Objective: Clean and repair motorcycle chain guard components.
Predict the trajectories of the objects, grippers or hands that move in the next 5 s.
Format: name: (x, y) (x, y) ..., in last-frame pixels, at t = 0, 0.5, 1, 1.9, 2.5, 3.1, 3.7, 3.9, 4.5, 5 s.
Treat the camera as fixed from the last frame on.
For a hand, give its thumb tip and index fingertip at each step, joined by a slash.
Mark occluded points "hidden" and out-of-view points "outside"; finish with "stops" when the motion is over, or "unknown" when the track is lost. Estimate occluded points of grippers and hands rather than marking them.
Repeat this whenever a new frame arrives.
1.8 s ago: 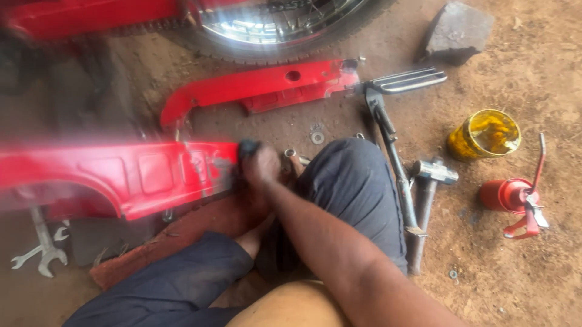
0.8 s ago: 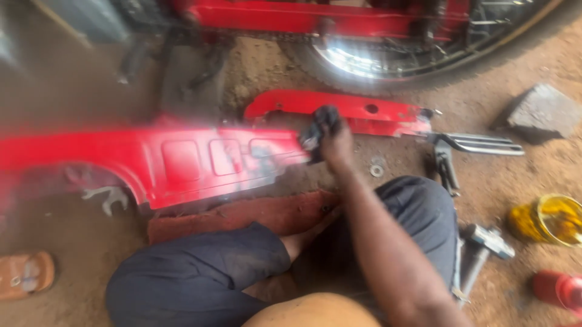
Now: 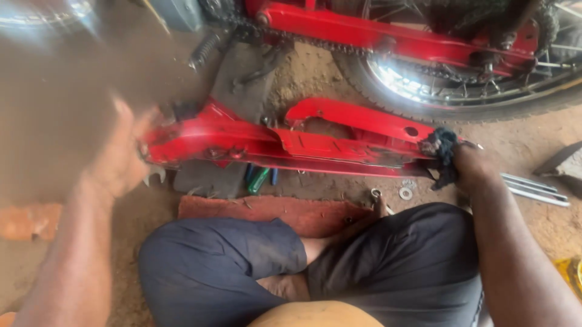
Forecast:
long red chain guard channel: (291, 150) (310, 159) (326, 177) (330, 172) (323, 175) (343, 178) stops
dark blue rag: (442, 154) (443, 165) (456, 169) (460, 120) (398, 130) (311, 123) (317, 122) (338, 128) (313, 155) (344, 160)
left hand: (124, 100)/(170, 105) (169, 101)/(201, 111) (228, 145)/(235, 145) (222, 133)/(224, 146) (231, 138)/(226, 145) (238, 115)/(288, 121) (322, 121)/(326, 114) (331, 149)/(328, 130) (244, 125)/(238, 113) (196, 123)/(192, 128)
right hand: (454, 144)/(443, 145) (445, 159)/(436, 163) (461, 165)/(456, 169) (468, 119)/(468, 103) (404, 130)/(403, 115) (328, 126)/(327, 111) (325, 124)/(318, 112) (344, 118)/(334, 109) (313, 154)/(301, 146) (345, 156)/(340, 150)

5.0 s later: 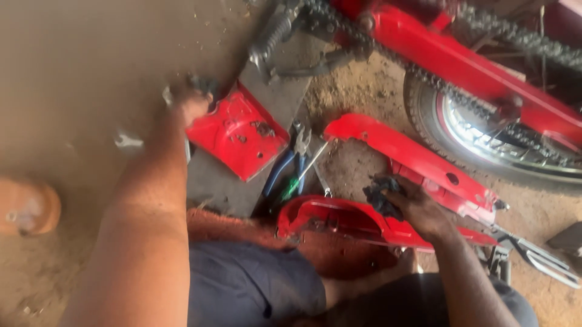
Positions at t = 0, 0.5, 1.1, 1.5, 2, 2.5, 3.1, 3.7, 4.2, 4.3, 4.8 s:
long red chain guard channel: (382, 227) (382, 227) (382, 227) (365, 212) (368, 210) (365, 213) (369, 215) (378, 223) (380, 212) (378, 214) (382, 226)
dark blue rag: (384, 196) (409, 181) (387, 186) stops
dark green rag: (202, 89) (195, 86) (466, 198) (575, 260) (564, 258) (511, 259) (466, 240) (433, 230) (405, 221) (389, 219) (326, 209)
left hand: (210, 91)/(203, 96) (194, 86)/(192, 69) (358, 195)/(356, 151) (284, 200)/(271, 206) (293, 174)/(281, 185) (298, 176)/(278, 187) (302, 176)/(279, 191) (304, 178)/(288, 195) (318, 174)/(302, 197) (319, 175)/(305, 196) (309, 189)/(298, 202)
right hand: (386, 192)/(380, 181) (410, 179)/(408, 163) (433, 182)/(425, 165) (561, 227)/(541, 224) (542, 247)/(544, 233) (498, 243)/(489, 238) (452, 260)/(448, 233) (443, 267)/(428, 241) (405, 251)/(393, 228) (391, 244)/(384, 219) (315, 238)/(325, 222)

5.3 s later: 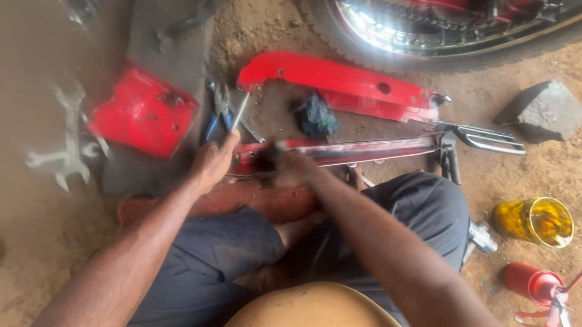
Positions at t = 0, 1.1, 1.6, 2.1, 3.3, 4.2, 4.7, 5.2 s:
long red chain guard channel: (332, 152) (329, 148) (329, 155) (325, 152) (330, 155) (339, 153) (345, 151) (329, 152)
dark green rag: (269, 157) (353, 109) (452, 134) (419, 122) (266, 156) (239, 165) (239, 163) (302, 127)
left hand: (236, 133)/(235, 158) (219, 119)/(214, 110) (231, 122)/(215, 101) (227, 120)/(217, 100) (232, 140)/(236, 161) (220, 131)/(237, 146) (219, 128)/(244, 149) (215, 126)/(226, 137)
right hand: (262, 183)/(277, 150) (356, 114)/(356, 94) (454, 130)/(443, 122) (424, 121)/(439, 117) (260, 164)/(260, 159) (249, 175)/(238, 170) (247, 174)/(240, 163) (312, 127)/(301, 109)

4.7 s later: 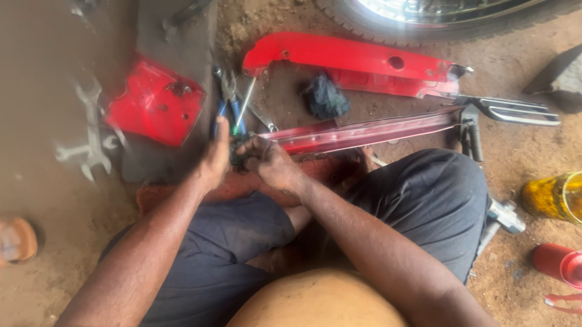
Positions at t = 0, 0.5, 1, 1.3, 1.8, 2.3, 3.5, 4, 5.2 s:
long red chain guard channel: (350, 136) (333, 138) (341, 135) (342, 135) (329, 138) (337, 137) (328, 137) stops
dark green rag: (240, 153) (302, 114) (247, 144) (271, 136) (290, 87) (299, 122) (374, 101) (356, 125) (406, 116)
left hand: (219, 119)/(247, 139) (216, 117)/(230, 128) (220, 115)/(242, 135) (244, 139)/(248, 145) (241, 138)/(249, 144) (243, 135)/(248, 143) (241, 135)/(248, 143) (238, 137)/(245, 147) (237, 139)/(245, 147)
right hand: (249, 164)/(241, 153) (312, 113)/(300, 94) (251, 140)/(244, 130) (282, 128)/(284, 121) (298, 88)/(294, 80) (300, 126)/(305, 119) (382, 103)/(372, 102) (353, 124)/(345, 129) (404, 119)/(404, 118)

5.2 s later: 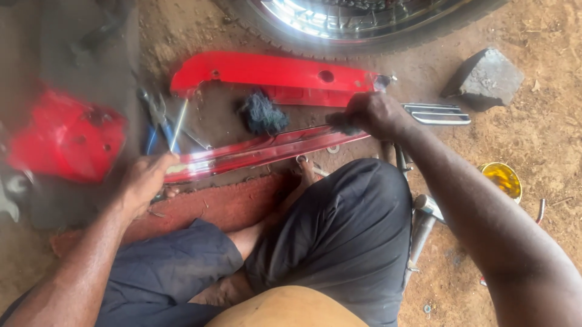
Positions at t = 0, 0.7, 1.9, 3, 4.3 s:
long red chain guard channel: (273, 149) (274, 148) (287, 146) (276, 152) (271, 158)
dark green rag: (342, 122) (326, 108) (411, 92) (384, 123) (355, 144)
left hand: (173, 159)/(184, 166) (176, 156)/(186, 165) (176, 153)/(184, 162) (172, 158)/(182, 164) (167, 159)/(173, 162)
right hand: (340, 125)/(340, 124) (327, 104)/(316, 109) (414, 79)/(410, 83) (390, 126)/(387, 121) (358, 157)/(354, 146)

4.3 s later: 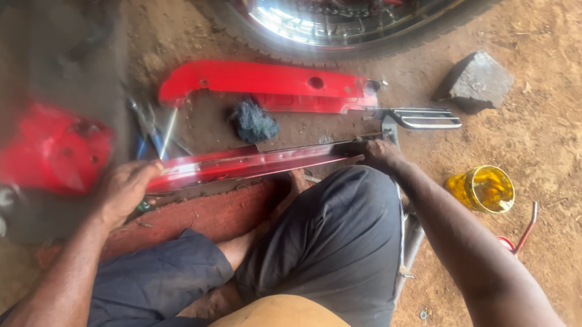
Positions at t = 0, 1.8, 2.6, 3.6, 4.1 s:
long red chain guard channel: (264, 163) hidden (245, 157) stops
dark green rag: (350, 148) (430, 152) stops
right hand: (352, 161)/(349, 150) (412, 227)/(419, 216) (410, 250)/(411, 248) (411, 237)/(409, 237) (437, 242)/(441, 232)

